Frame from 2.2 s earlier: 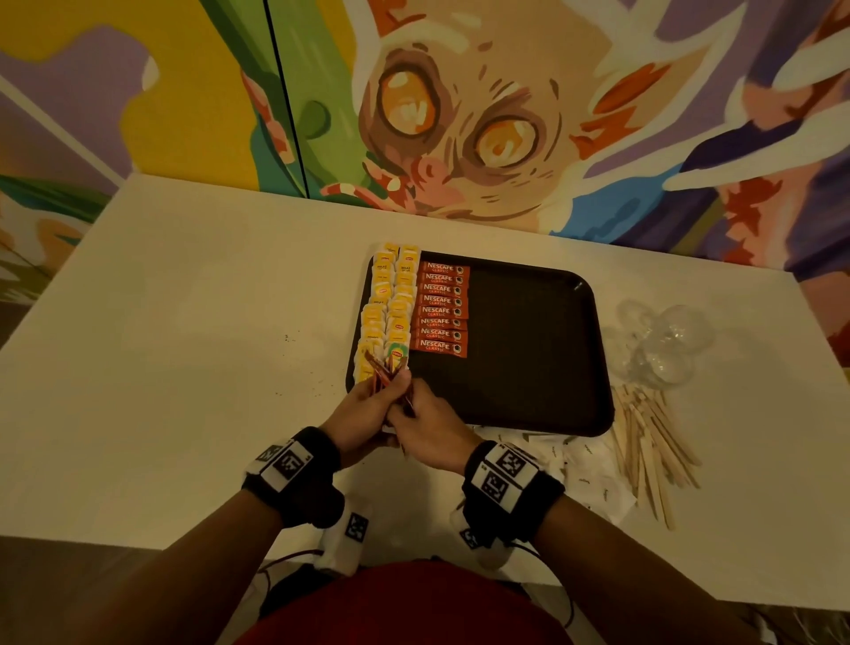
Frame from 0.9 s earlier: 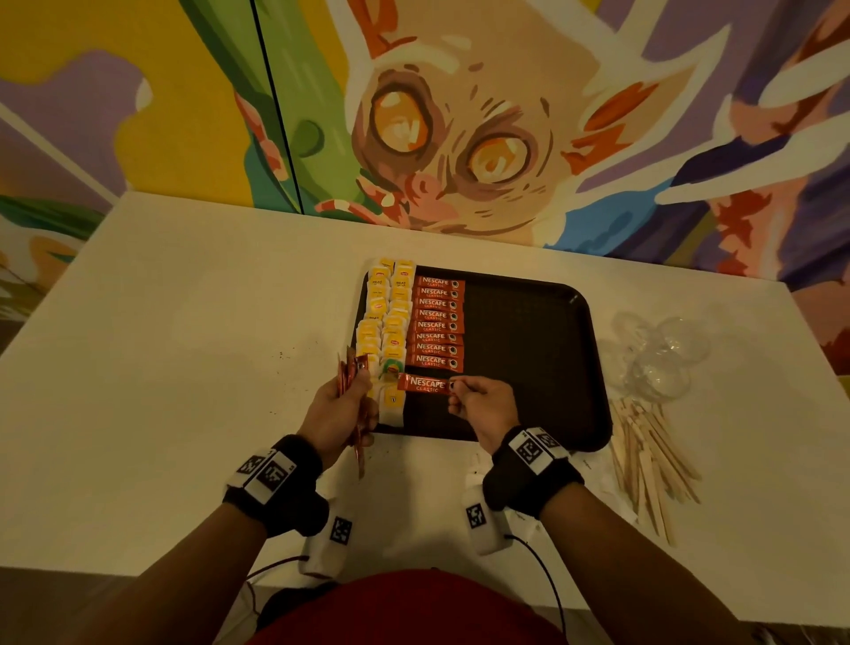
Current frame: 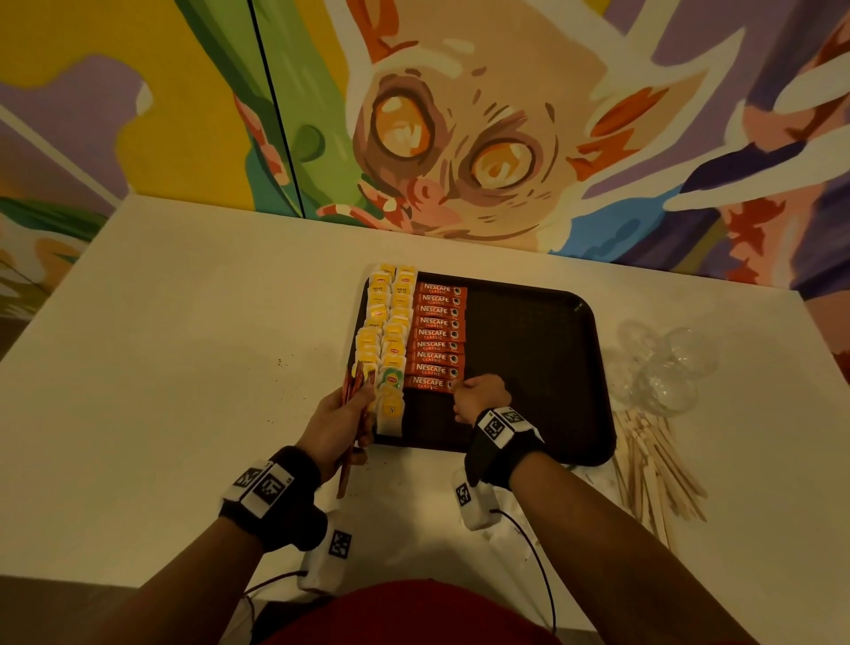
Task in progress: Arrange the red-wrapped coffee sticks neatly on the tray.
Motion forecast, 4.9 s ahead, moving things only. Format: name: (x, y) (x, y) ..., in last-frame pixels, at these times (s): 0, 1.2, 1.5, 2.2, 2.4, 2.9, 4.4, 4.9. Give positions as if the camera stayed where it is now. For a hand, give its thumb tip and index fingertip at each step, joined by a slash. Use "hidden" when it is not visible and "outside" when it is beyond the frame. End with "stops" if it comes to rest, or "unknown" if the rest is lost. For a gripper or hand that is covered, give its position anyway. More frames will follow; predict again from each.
bunch of red coffee sticks: (351, 423) (387, 425) (367, 411) (345, 397) (344, 399) (343, 404) (363, 398) (358, 399)
red Nescafe coffee stick: hidden hidden hidden hidden hidden hidden (386, 389) (397, 407)
left hand: (372, 383)/(379, 399) (421, 402)/(420, 418) (405, 402)/(399, 407) (373, 395)/(368, 402) (368, 392)/(365, 402) (370, 398)/(364, 409) (391, 391)/(386, 412) (386, 402)/(382, 412)
right hand: (457, 379)/(459, 390) (435, 398)/(426, 398) (440, 388)/(430, 388) (446, 397)/(446, 391) (458, 397)/(466, 391) (448, 394)/(459, 393) (398, 378)/(392, 380) (423, 382)/(417, 380)

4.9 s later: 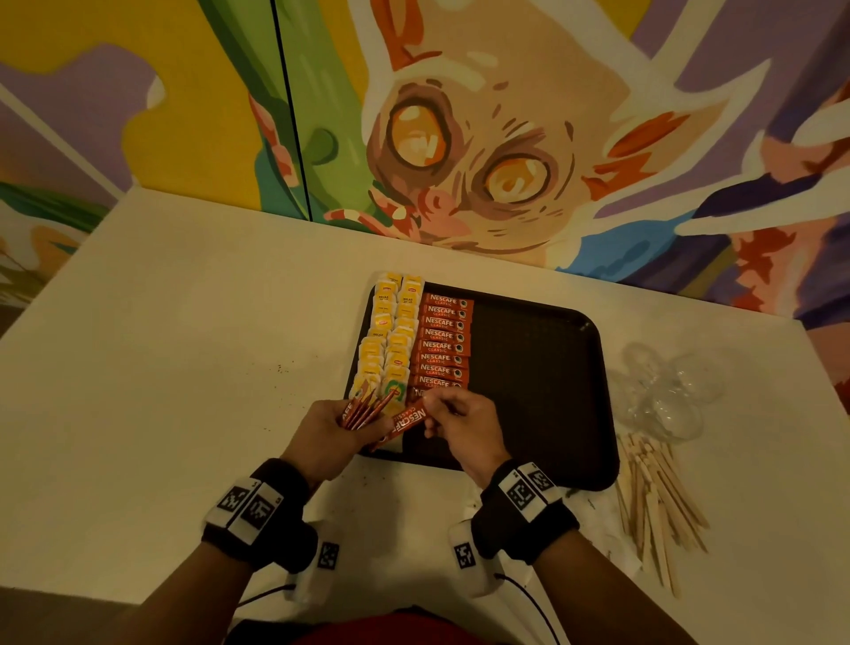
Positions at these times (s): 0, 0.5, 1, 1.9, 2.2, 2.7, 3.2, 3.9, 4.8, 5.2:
bunch of red coffee sticks: (361, 414) (376, 415) (349, 406) (355, 439) (350, 432) (348, 428) (359, 430) (338, 421) (371, 456) (373, 433)
red Nescafe coffee stick: (401, 423) (391, 450) (400, 432) (434, 429) stops
red Nescafe coffee stick: hidden hidden hidden hidden hidden hidden hidden (379, 507) (412, 473) (422, 450)
left hand: (390, 418)/(386, 427) (406, 423)/(403, 428) (384, 392)/(379, 409) (376, 400)/(378, 429) (353, 402)/(368, 418) (358, 401)/(370, 405) (363, 407)/(372, 413) (348, 406)/(351, 428) (403, 472)/(401, 473) (401, 440)/(397, 436)
right hand: (428, 398)/(422, 395) (414, 406)/(405, 406) (393, 418)/(393, 409) (464, 429)/(462, 424) (458, 432)/(464, 431) (447, 429)/(461, 429) (447, 426)/(465, 427) (387, 494)/(378, 473) (421, 482)/(425, 471) (441, 449)/(440, 444)

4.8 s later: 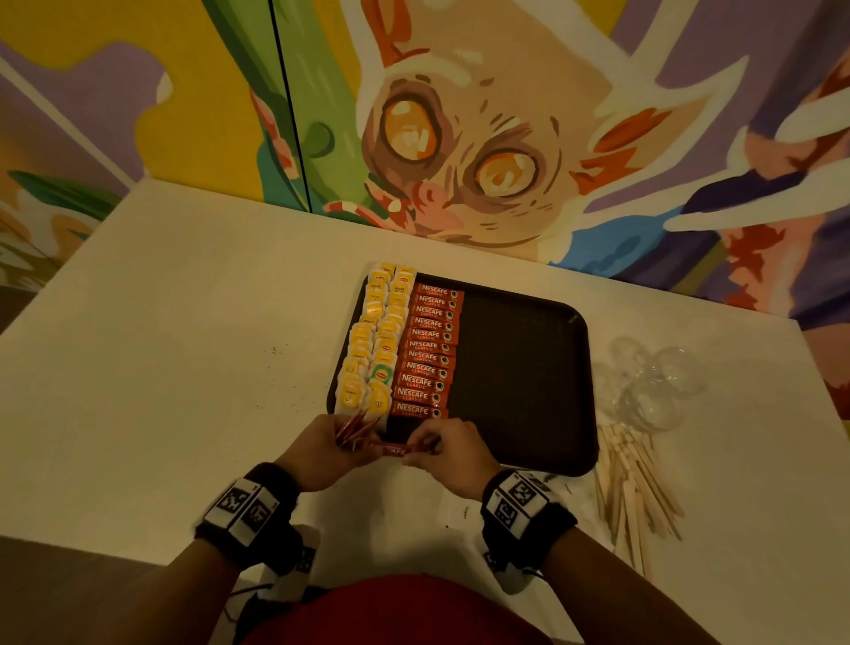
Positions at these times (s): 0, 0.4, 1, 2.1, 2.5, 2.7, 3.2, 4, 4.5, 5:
bunch of red coffee sticks: (352, 431) (356, 410) (349, 410) (364, 403) (366, 395) (361, 390) (355, 363) (367, 333) (377, 332) (381, 324)
red Nescafe coffee stick: (392, 450) (403, 429) (418, 427) stops
red Nescafe coffee stick: hidden hidden hidden hidden (402, 398) (407, 399) (411, 369) (442, 291) stops
left hand: (382, 447)/(380, 447) (382, 418)/(379, 414) (369, 419)/(363, 431) (383, 397)/(387, 412) (397, 395)/(400, 403) (392, 398)/(386, 414) (387, 359)/(389, 369) (375, 318)/(392, 319) (390, 331)/(402, 334) (400, 325)/(406, 332)
right hand: (400, 459)/(404, 448) (422, 429)/(422, 425) (435, 428)/(441, 429) (439, 398)/(441, 403) (417, 380)/(412, 390) (429, 377)/(424, 386) (436, 359)/(433, 357) (466, 287)/(468, 291) (461, 286)/(463, 295) (423, 278)/(422, 292)

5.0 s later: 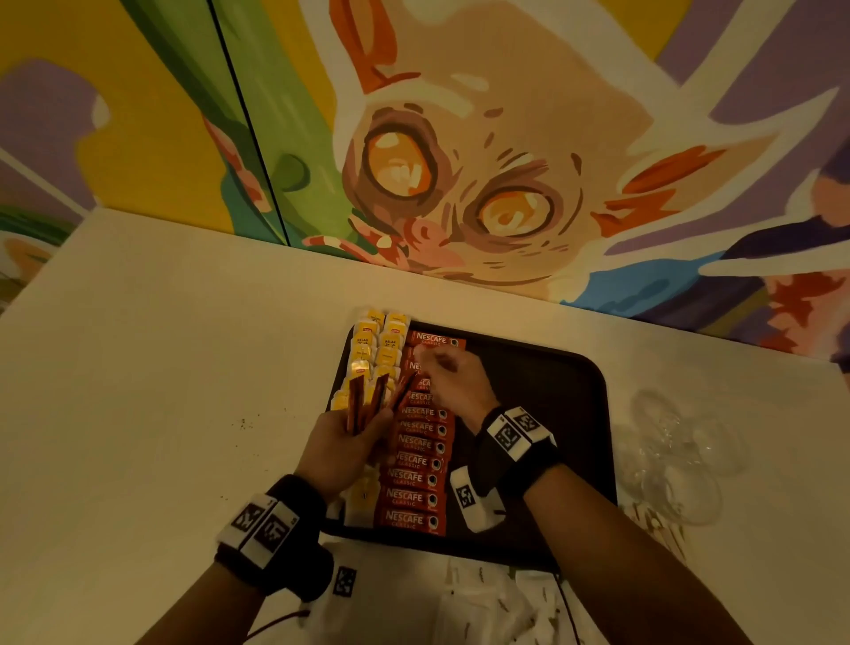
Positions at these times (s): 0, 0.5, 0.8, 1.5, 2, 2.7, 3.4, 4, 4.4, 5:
bunch of red coffee sticks: (364, 408) (369, 420) (357, 409) (358, 411) (345, 407) (343, 413) (357, 419) (357, 448) hidden hidden
red Nescafe coffee stick: (404, 384) (400, 410) (410, 426) (419, 430) (430, 392) (434, 356) stops
red Nescafe coffee stick: hidden hidden hidden hidden hidden hidden hidden (394, 447) (394, 490) (385, 460)
red Nescafe coffee stick: hidden hidden hidden hidden hidden hidden hidden hidden (362, 465) (336, 436)
left hand: (388, 411)/(395, 417) (399, 416)/(403, 413) (386, 413)/(391, 417) (392, 417)/(395, 425) (377, 412)/(382, 429) (368, 415)/(378, 429) (378, 418)/(386, 425) (376, 446)/(382, 448) (384, 459)/(392, 484) (368, 433)/(376, 446)
right hand: (415, 345)/(415, 358) (426, 397)/(417, 393) (438, 420)/(429, 411) (445, 423)/(440, 415) (462, 391)/(456, 386) (457, 351)/(460, 354) (456, 349)/(452, 358) (407, 437)/(401, 428) (403, 444)/(394, 435) (388, 464)/(386, 450)

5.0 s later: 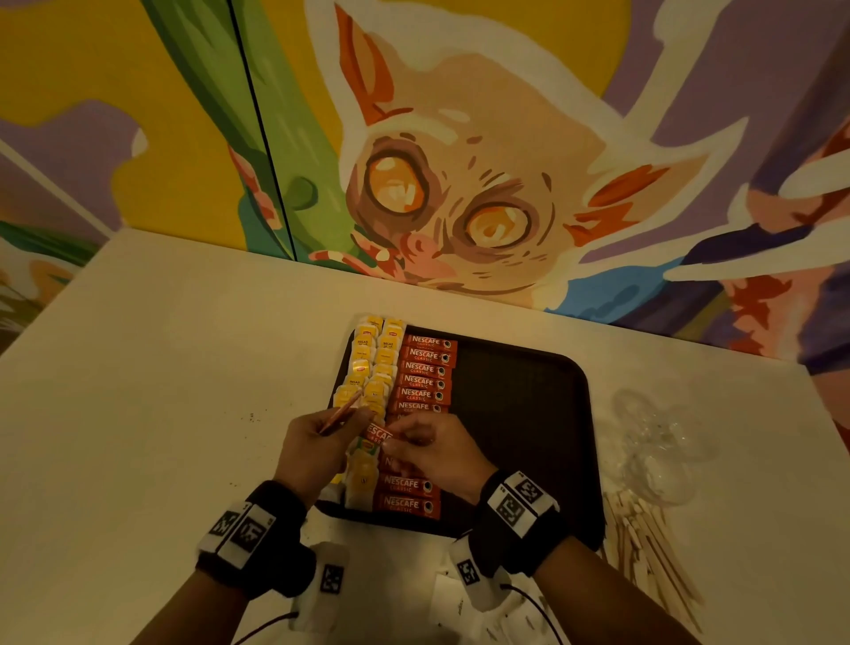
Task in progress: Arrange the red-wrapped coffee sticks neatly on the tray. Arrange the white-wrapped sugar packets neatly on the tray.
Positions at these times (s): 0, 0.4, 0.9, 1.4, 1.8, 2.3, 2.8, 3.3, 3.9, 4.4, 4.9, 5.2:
red Nescafe coffee stick: (384, 436) (396, 403) (429, 366) stops
red Nescafe coffee stick: (340, 414) (336, 406) (344, 392) (353, 390) (373, 395) (378, 415) (394, 416) (427, 383) stops
bunch of white sugar packets: (473, 608) (473, 608) (473, 608) (473, 608) (473, 608) (473, 608) (473, 608) (473, 608) (473, 608) (473, 608) (473, 608) (486, 597)
left hand: (369, 411)/(376, 424) (356, 396)/(370, 411) (350, 392)/(364, 414) (356, 391)/(371, 412) (355, 394)/(373, 408) (365, 410)/(369, 422) (357, 418)/(362, 419) (358, 453)/(364, 464) (352, 451)/(358, 461) (374, 459)/(375, 471) (456, 591)/(461, 543) outside/(488, 553)
right hand: (387, 442)/(385, 431) (420, 405)/(420, 397) (451, 360)/(452, 364) (440, 362)/(451, 367) (443, 355)/(449, 361) (398, 403)/(393, 402) (423, 410)/(417, 402) (450, 379)/(450, 377) (437, 377)/(450, 374) (459, 392)/(468, 391) (515, 549)/(517, 542) (502, 636)/(519, 566)

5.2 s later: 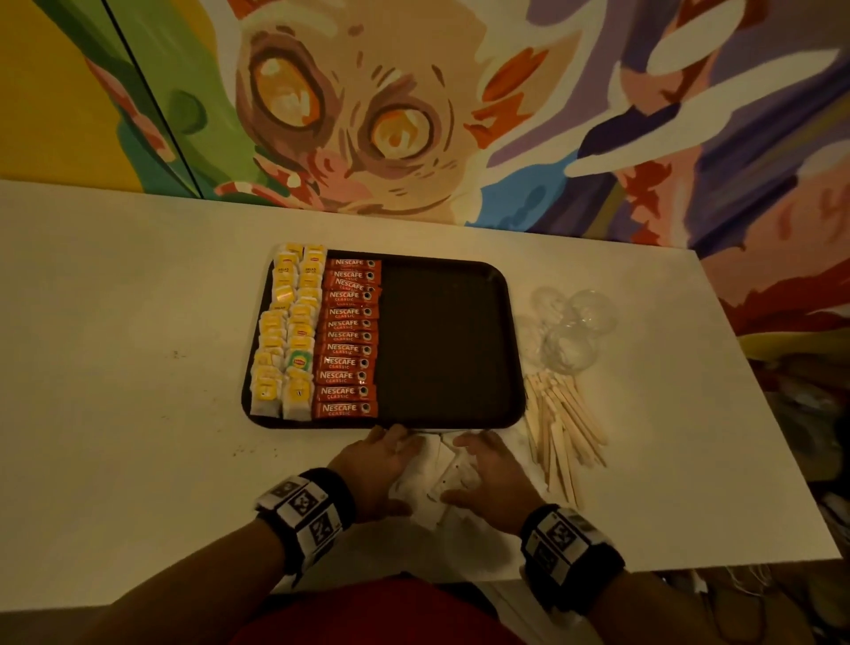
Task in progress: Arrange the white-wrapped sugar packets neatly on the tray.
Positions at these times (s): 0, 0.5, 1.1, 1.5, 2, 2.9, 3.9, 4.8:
bunch of white sugar packets: (430, 476) (422, 480) (421, 482) (381, 452) (360, 418) (342, 374) (319, 354) (328, 345)
white sugar packet: hidden hidden hidden (430, 475) (423, 434) (379, 392) (399, 278) (391, 259)
left hand: (416, 509)/(423, 434) (419, 526)/(429, 437) (416, 510)/(423, 448) (404, 469)/(385, 433) (381, 406)/(372, 399) (365, 367)/(347, 351) (324, 326)/(322, 322) (331, 321)/(323, 314)
right hand: (439, 494)/(452, 440) (432, 501)/(436, 454) (430, 511)/(436, 456) (427, 475)/(435, 469) (424, 419)/(418, 415) (389, 387)/(382, 382) (410, 285)/(413, 283) (365, 272)/(365, 279)

